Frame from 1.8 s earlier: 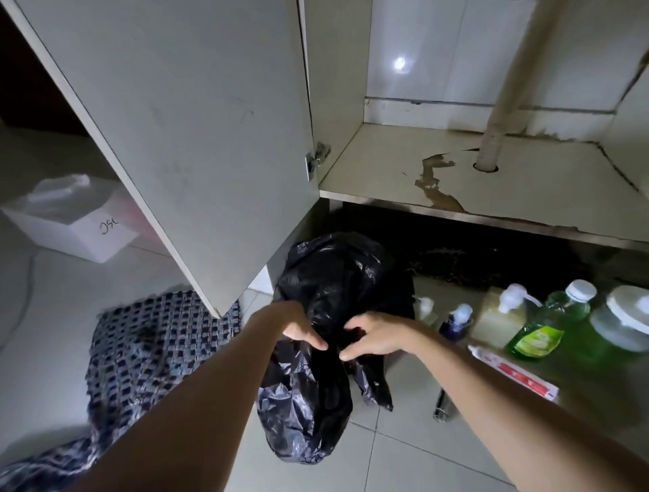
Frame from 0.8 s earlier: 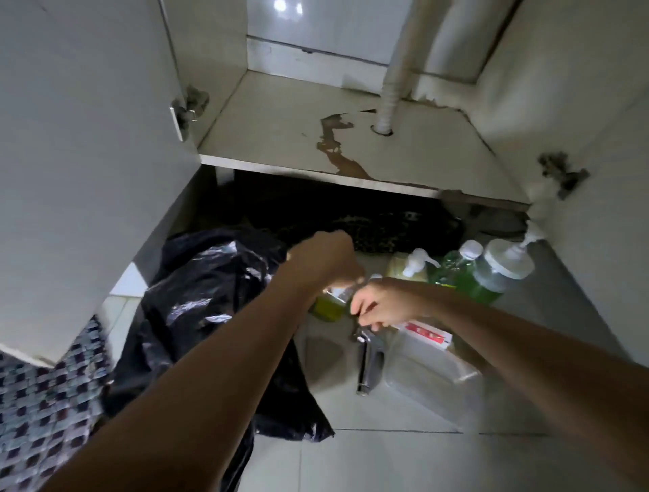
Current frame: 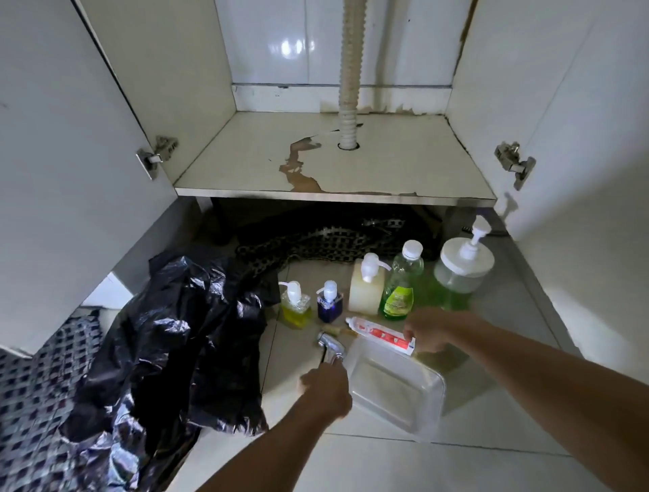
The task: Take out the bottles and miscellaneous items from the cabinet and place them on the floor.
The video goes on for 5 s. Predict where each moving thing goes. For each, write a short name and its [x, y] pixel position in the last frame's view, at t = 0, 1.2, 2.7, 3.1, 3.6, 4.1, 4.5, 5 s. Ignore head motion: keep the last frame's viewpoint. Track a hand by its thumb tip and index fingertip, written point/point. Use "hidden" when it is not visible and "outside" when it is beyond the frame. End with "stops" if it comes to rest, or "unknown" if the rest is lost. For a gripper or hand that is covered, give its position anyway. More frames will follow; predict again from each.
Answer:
clear plastic container: [393, 387] [362, 450] [362, 446] [352, 447] [351, 461] [330, 468] stops
red and white toothpaste tube: [381, 335] [379, 336] [350, 451] stops
yellow toothbrush: hidden [336, 331] [358, 338] [371, 353] [362, 426] [351, 453] stops
chrome sprayer head: [330, 350] [330, 350] [330, 350] [330, 350] [330, 350] [330, 350] [324, 364] [349, 410]
left hand: [341, 391]/[337, 370] [309, 445]/[316, 449] [307, 441]/[315, 447] [307, 441]/[317, 447] [312, 437]/[319, 445] [317, 442]/[315, 435] [315, 451]/[314, 441] [307, 449]/[321, 443]
right hand: [425, 342]/[415, 343] [408, 353]/[408, 336] [386, 349]/[377, 347] [396, 368]/[390, 364] [377, 444]/[369, 431] [346, 356]/[350, 358] [322, 359]/[336, 359] [350, 403]/[354, 378]

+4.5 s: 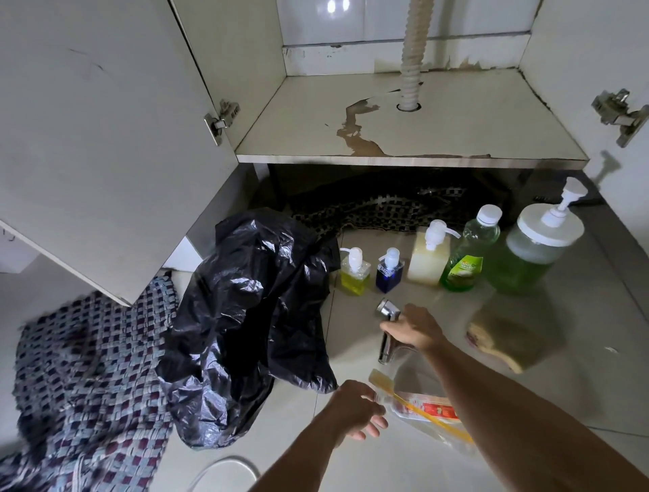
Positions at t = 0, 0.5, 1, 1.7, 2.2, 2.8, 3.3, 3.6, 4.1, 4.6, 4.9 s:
clear plastic container: [426, 406] [426, 406] [426, 406] [442, 373] [435, 337] hidden hidden hidden hidden hidden hidden
red and white toothpaste tube: [426, 409] [426, 409] [426, 409] [426, 409] [436, 340] hidden hidden hidden hidden hidden hidden
yellow toothbrush: [421, 410] [421, 410] [421, 410] [421, 410] [438, 393] hidden hidden hidden hidden outside hidden
chrome sprayer head: [387, 330] [433, 371] [441, 387] [441, 387] [431, 329] hidden hidden hidden hidden hidden hidden
left hand: [382, 409]/[379, 401] [375, 407]/[389, 403] [383, 413]/[384, 414] [402, 358]/[411, 338] [384, 354]/[405, 349] unknown
right hand: [383, 325]/[396, 326] [421, 367]/[422, 344] [447, 381]/[440, 358] [468, 359]/[471, 352] [476, 365]/[478, 370] unknown

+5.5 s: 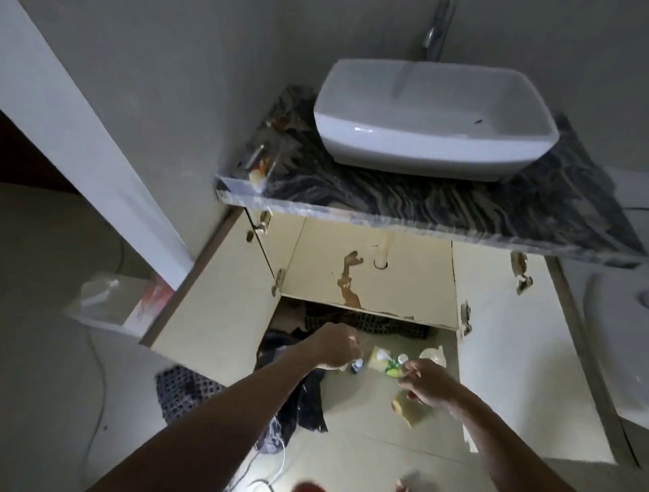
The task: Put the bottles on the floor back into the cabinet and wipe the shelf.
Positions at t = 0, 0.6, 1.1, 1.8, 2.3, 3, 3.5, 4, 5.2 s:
large pump bottle of green liquid: [433, 358] [433, 358] [425, 363] [429, 360] [432, 316] [439, 277] [444, 269] [440, 279] [440, 279]
left hand: [358, 348]/[354, 344] [413, 379]/[423, 373] [419, 360]/[415, 358] [416, 356]/[429, 335] [423, 320]/[429, 293] [440, 290]/[432, 270] [444, 276]/[439, 261] [422, 300]/[425, 288] [379, 367]/[387, 349]
right hand: [398, 381]/[399, 375] [425, 389]/[435, 385] [420, 373]/[439, 356] [423, 365]/[438, 349] [423, 313]/[446, 307] [434, 276]/[451, 270] [446, 263]/[460, 260] [430, 310]/[434, 305] [397, 374]/[403, 367]

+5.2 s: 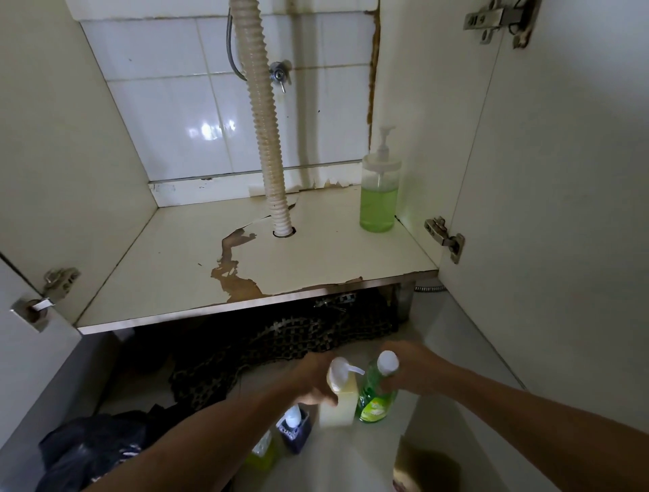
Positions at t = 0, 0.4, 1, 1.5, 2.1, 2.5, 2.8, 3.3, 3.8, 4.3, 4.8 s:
green dish soap bottle: [377, 391] [411, 335] [361, 233] [348, 203] [348, 194] stops
cream pump bottle: [339, 396] [346, 335] [314, 260] [317, 228] [320, 214] stops
small yellow pump bottle: [262, 449] [262, 449] [262, 449] [262, 449] [262, 449] [262, 449] [262, 449] [249, 440] [263, 437] [293, 305] [261, 257]
small blue pump bottle: [294, 429] [294, 429] [294, 429] [294, 429] [294, 429] [294, 429] [294, 429] [293, 427] [311, 437] [345, 323] [301, 257]
left hand: [336, 401]/[341, 358] [346, 334]/[344, 303] [320, 259]/[301, 224] [319, 223]/[308, 195] [322, 212]/[310, 184] [332, 238]/[321, 208] [319, 298]/[325, 293] [238, 459]/[255, 413] [256, 436]/[269, 415] [290, 305]/[285, 271] [266, 261]/[251, 235]
right hand: [377, 391]/[381, 368] [398, 310]/[410, 305] [355, 203]/[366, 188] [339, 176]/[348, 163] [344, 164]/[357, 152] [362, 212]/[370, 203] [343, 318]/[345, 309] [311, 433]/[290, 403] [320, 452]/[321, 435] [351, 330]/[359, 320] [303, 260]/[307, 250]

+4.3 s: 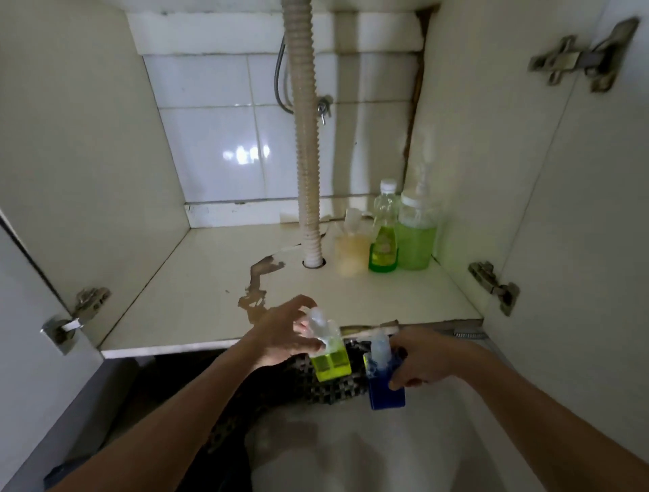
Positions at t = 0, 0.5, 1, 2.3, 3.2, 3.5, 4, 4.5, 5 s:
small yellow pump bottle: [329, 352] [293, 293] [290, 265] stops
small blue pump bottle: [384, 377] [334, 294] [320, 264] stops
brown sponge: outside outside outside outside [444, 398] [430, 304] [423, 293] stops
left hand: [323, 349]/[319, 311] [297, 295]/[283, 266] [294, 267]/[286, 246] [358, 347]/[343, 321] [336, 370]/[330, 327] [330, 384]/[325, 340] [343, 373]/[329, 327] [338, 370]/[329, 320] [190, 443]/[185, 415]
right hand: [390, 386]/[399, 374] [336, 297]/[341, 287] [324, 265]/[325, 247] outside/[479, 463] [449, 418]/[443, 377] [435, 318]/[435, 288] [428, 295]/[423, 276] [373, 268]/[371, 248] [252, 436]/[245, 419]

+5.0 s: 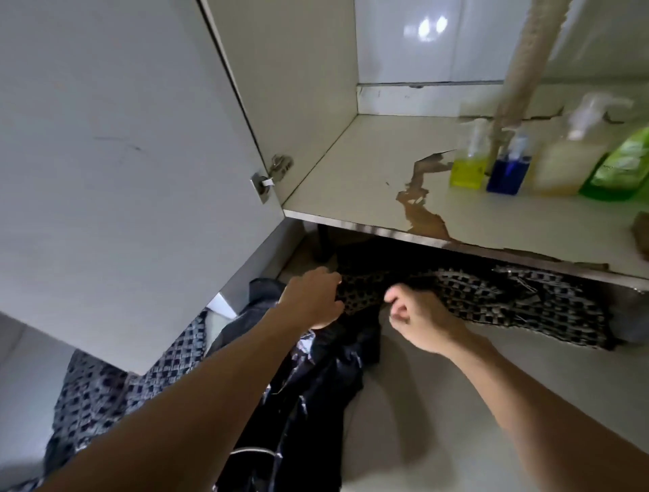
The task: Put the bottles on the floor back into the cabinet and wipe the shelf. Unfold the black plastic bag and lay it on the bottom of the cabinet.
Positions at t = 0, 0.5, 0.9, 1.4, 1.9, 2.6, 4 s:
black plastic bag: [299, 396] [248, 374] [248, 388] [208, 481] hidden hidden hidden
left hand: [341, 300]/[339, 278] [332, 306]/[326, 309] [333, 314]/[313, 323] [205, 319]/[220, 314] [322, 313]/[353, 301] outside outside
right hand: [391, 316]/[387, 301] [312, 363]/[349, 332] [327, 365]/[332, 375] [286, 346]/[287, 366] [393, 291]/[418, 227] outside unknown

